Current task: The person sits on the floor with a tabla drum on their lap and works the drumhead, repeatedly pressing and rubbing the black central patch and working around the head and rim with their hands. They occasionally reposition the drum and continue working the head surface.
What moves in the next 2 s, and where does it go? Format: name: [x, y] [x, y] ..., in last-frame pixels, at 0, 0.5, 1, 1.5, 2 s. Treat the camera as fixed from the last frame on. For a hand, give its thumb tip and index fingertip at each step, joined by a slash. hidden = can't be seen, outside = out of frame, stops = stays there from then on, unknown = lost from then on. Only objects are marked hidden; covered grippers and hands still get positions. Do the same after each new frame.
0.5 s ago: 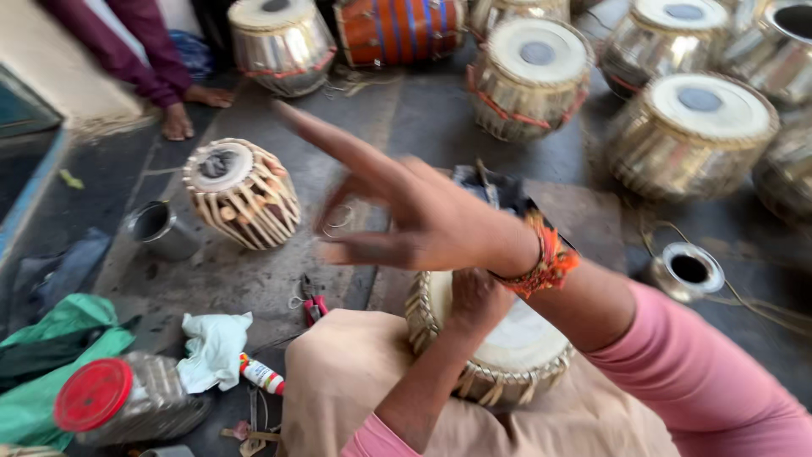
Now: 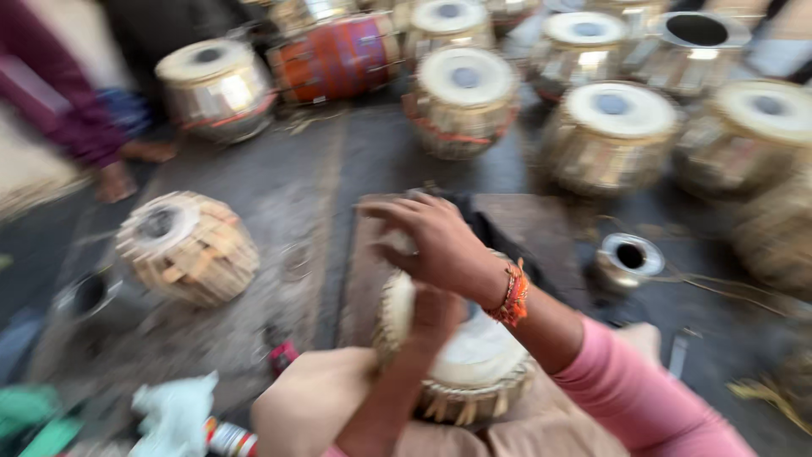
tabla drum with cream head and black central patch: [457, 345] [452, 333] stops
left hand: [451, 285]/[448, 280] [448, 259]/[438, 263] [466, 270]/[459, 278] [482, 303]/[472, 300] [454, 264]/[448, 262]
right hand: [378, 254]/[358, 207] [488, 278]/[495, 253] [491, 277]/[496, 253] stops

